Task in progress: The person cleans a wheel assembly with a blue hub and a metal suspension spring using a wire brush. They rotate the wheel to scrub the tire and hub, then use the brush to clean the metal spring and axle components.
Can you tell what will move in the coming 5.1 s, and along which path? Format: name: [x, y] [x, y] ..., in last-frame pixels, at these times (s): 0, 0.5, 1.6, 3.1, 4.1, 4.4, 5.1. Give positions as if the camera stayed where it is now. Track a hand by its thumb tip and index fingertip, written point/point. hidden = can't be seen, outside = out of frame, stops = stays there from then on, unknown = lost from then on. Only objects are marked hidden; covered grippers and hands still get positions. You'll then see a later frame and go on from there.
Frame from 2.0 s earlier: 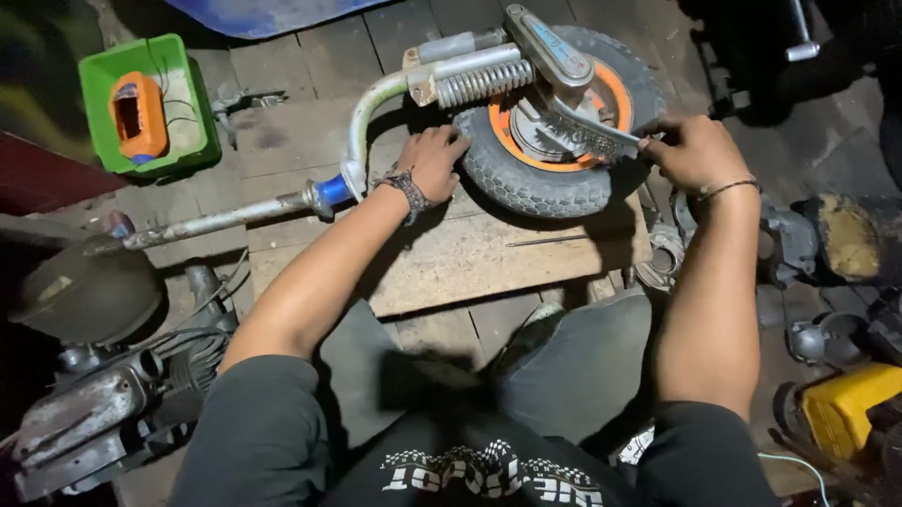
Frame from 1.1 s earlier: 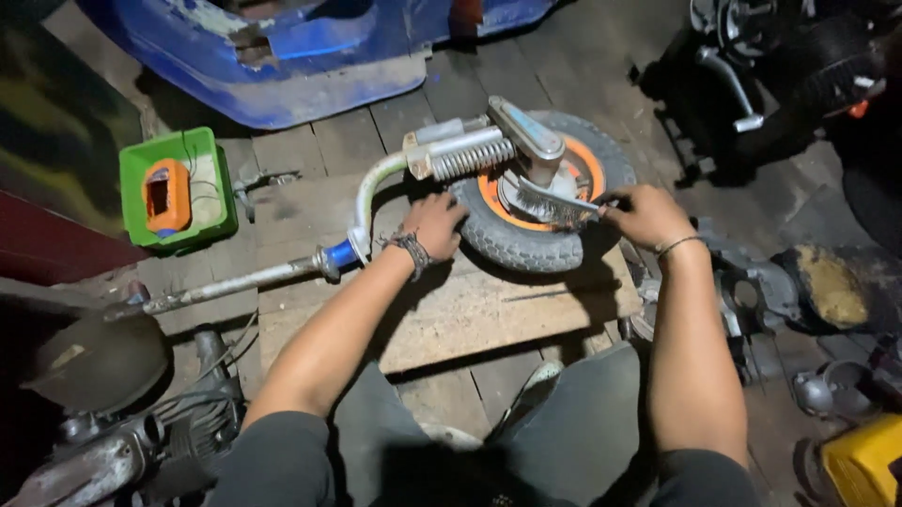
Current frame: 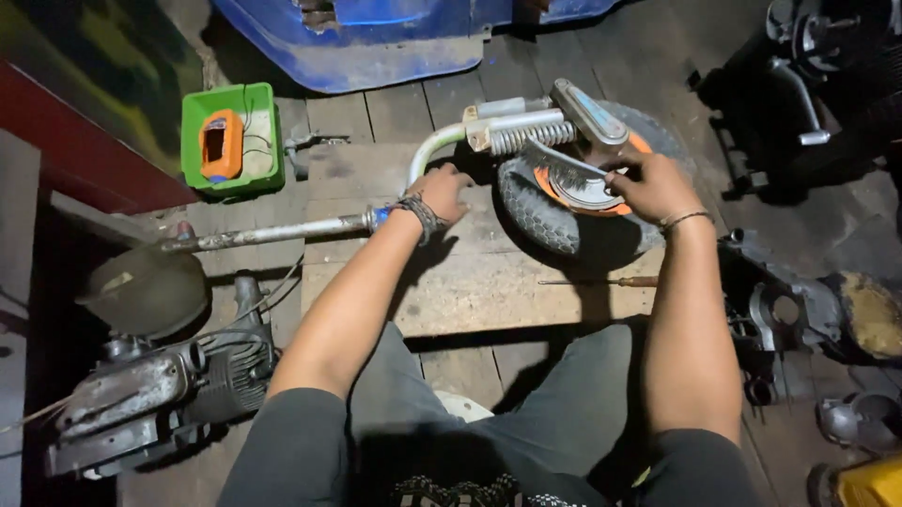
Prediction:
scooter wheel with fork and spring assembly: [564, 162] [575, 161] [577, 160] [569, 161] [571, 162] [567, 166] [588, 208]
wire brush with red handle: [585, 168] [723, 168] [724, 103] [469, 280] stops
left hand: [468, 208]/[470, 183] [504, 181]/[508, 162] [504, 174]/[512, 155] [408, 228]/[390, 194] [422, 238]/[392, 208] [423, 245]/[390, 211] [417, 256]/[386, 228]
right hand: [606, 178]/[601, 169] [736, 194]/[738, 183] [735, 151]/[728, 129] [532, 222]/[537, 201] [567, 260]/[577, 209] [567, 253]/[573, 209] [604, 290]/[611, 232]

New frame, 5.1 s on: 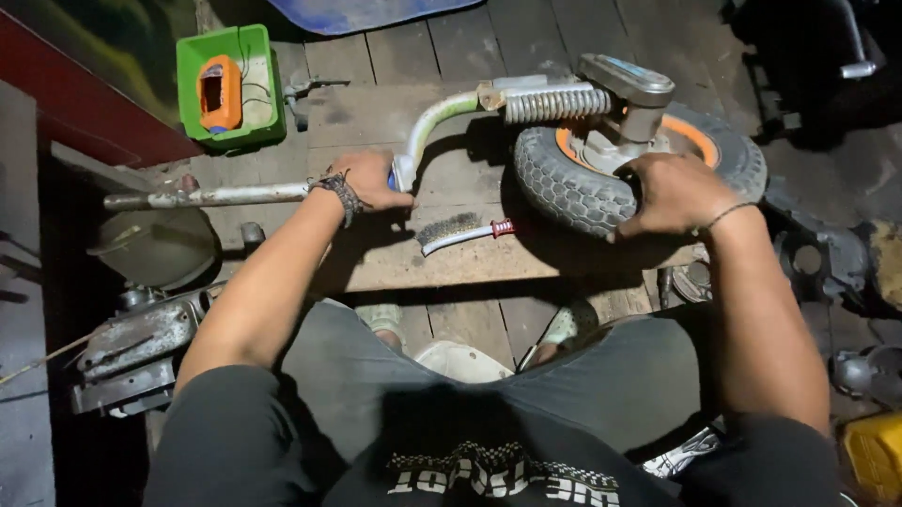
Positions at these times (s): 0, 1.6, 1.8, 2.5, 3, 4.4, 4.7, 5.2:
scooter wheel with fork and spring assembly: [603, 148] [575, 65] [576, 58] [601, 67] [603, 54] stops
left hand: [421, 202]/[389, 174] [420, 180]/[389, 166] [419, 168]/[382, 161] [408, 168]/[378, 170] stops

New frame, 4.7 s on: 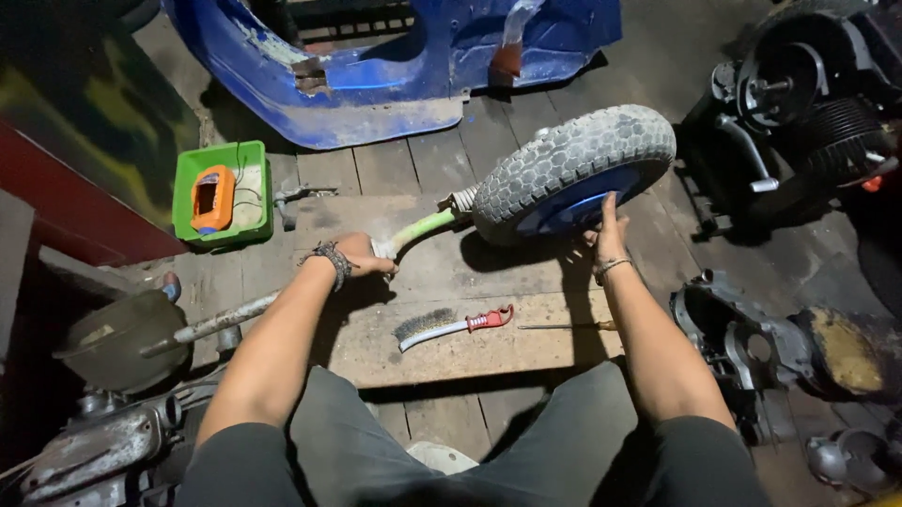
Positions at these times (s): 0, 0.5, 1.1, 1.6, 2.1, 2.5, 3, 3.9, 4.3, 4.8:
scooter wheel with fork and spring assembly: [554, 179] [555, 179] [556, 180] [557, 178] [541, 188] [537, 184] [537, 185] [548, 228] [555, 221] [545, 207]
left hand: [394, 270]/[365, 266] [394, 275]/[369, 266] [396, 275]/[366, 266] [397, 266]/[365, 262] [368, 270]/[332, 269] [366, 269]/[330, 264] [364, 273]/[330, 269] [359, 245]/[320, 258] [362, 215]/[326, 239] [353, 195]/[322, 225]
right hand: [610, 190]/[624, 214] [609, 192]/[622, 214] [610, 192]/[623, 212] [630, 191]/[634, 213] [611, 193]/[602, 204] [683, 173]/[653, 166] [668, 155]/[629, 136] [717, 156]/[692, 183] [710, 156]/[688, 183] [682, 170]/[670, 186]

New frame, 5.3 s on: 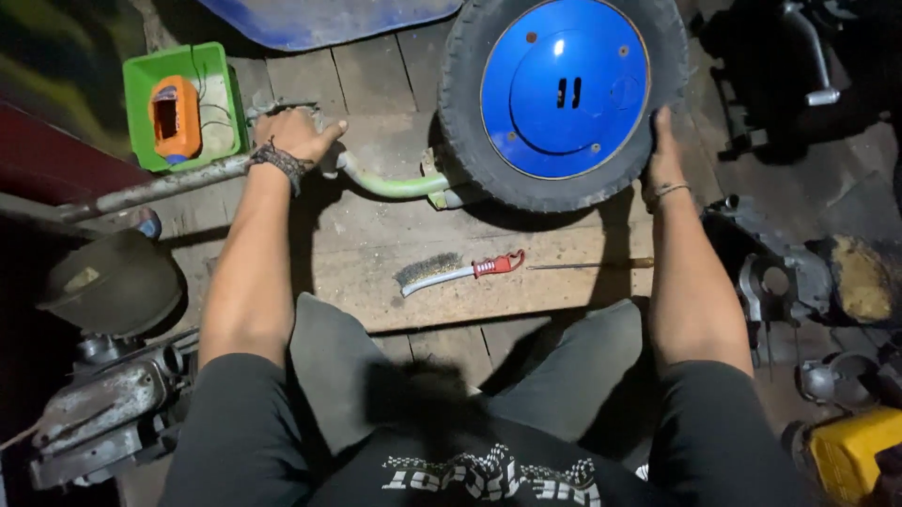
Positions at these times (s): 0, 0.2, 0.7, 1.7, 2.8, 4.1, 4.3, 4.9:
scooter wheel with fork and spring assembly: [543, 101] [541, 96] [546, 108] [541, 114] [571, 149] stops
left hand: [347, 129]/[310, 147] [354, 139]/[322, 156] [370, 150]/[342, 156] [366, 152]/[339, 155] [463, 142]/[448, 112] [738, 315]/[762, 284] [820, 370]/[840, 338] [723, 407]/[724, 379]
right hand: [648, 94]/[639, 107] [642, 92]/[639, 121] [618, 128]/[630, 163] [591, 138]/[618, 162] [677, 177]/[661, 187] [701, 323]/[724, 331] [666, 375]/[680, 391] [643, 449]/[659, 455]

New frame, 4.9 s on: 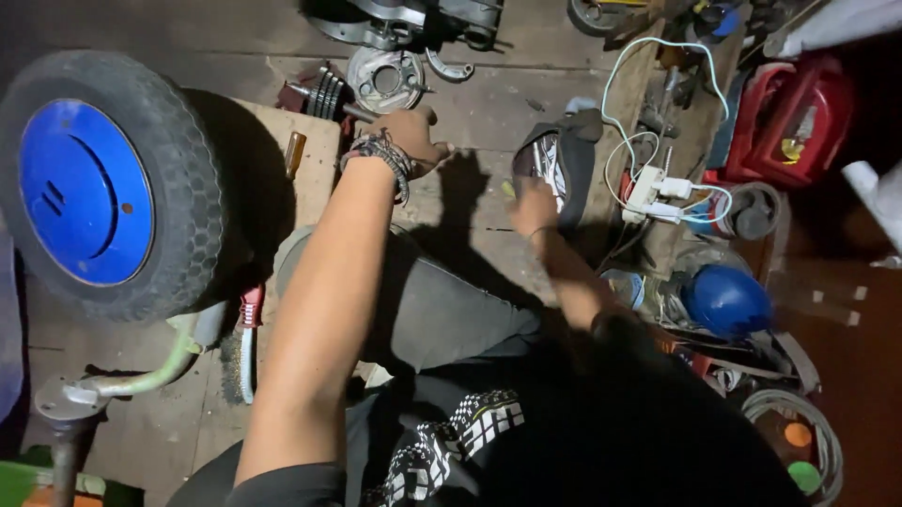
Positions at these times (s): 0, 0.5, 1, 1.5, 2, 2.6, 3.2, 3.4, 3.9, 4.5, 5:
scooter wheel with fork and spring assembly: [110, 197] [110, 197] [110, 197] [110, 197] [110, 197] [128, 194] [129, 191] [130, 184] [125, 196] [123, 193] [113, 194]
left hand: [447, 145]/[429, 124] [451, 142]/[428, 111] [456, 132]/[432, 97] [438, 114]/[414, 98] [200, 115]/[162, 91] [75, 304]/[26, 302] [83, 309]/[47, 304] [95, 295]/[65, 291] [74, 284]/[80, 282] [90, 284]/[78, 275] [94, 284]/[80, 276]
right hand: [513, 202]/[528, 184] [569, 161]/[580, 157] [539, 188]/[532, 180] [522, 173]/[544, 164] [302, 113]/[314, 83] [63, 122]/[60, 98] [95, 136]/[91, 122] [96, 135]/[96, 119] [68, 157]/[67, 131] [93, 196]/[93, 161] [55, 184]/[49, 156]

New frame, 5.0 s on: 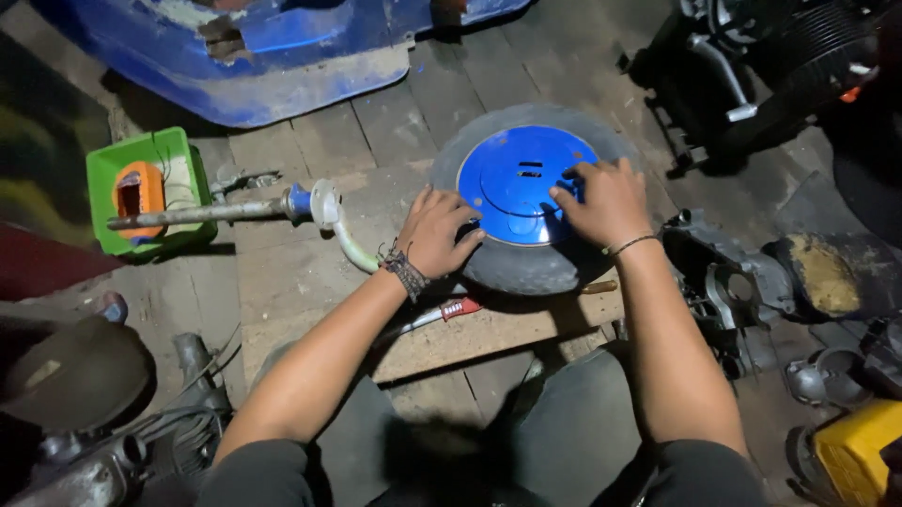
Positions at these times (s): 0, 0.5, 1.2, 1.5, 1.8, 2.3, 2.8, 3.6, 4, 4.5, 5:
right hand: [554, 194]/[566, 181] [531, 208]/[540, 194] [529, 210]/[537, 192] [530, 209]/[540, 191] [535, 201]/[551, 176] [532, 213]/[557, 184] [528, 215]/[551, 188] [515, 221]/[532, 199] stops

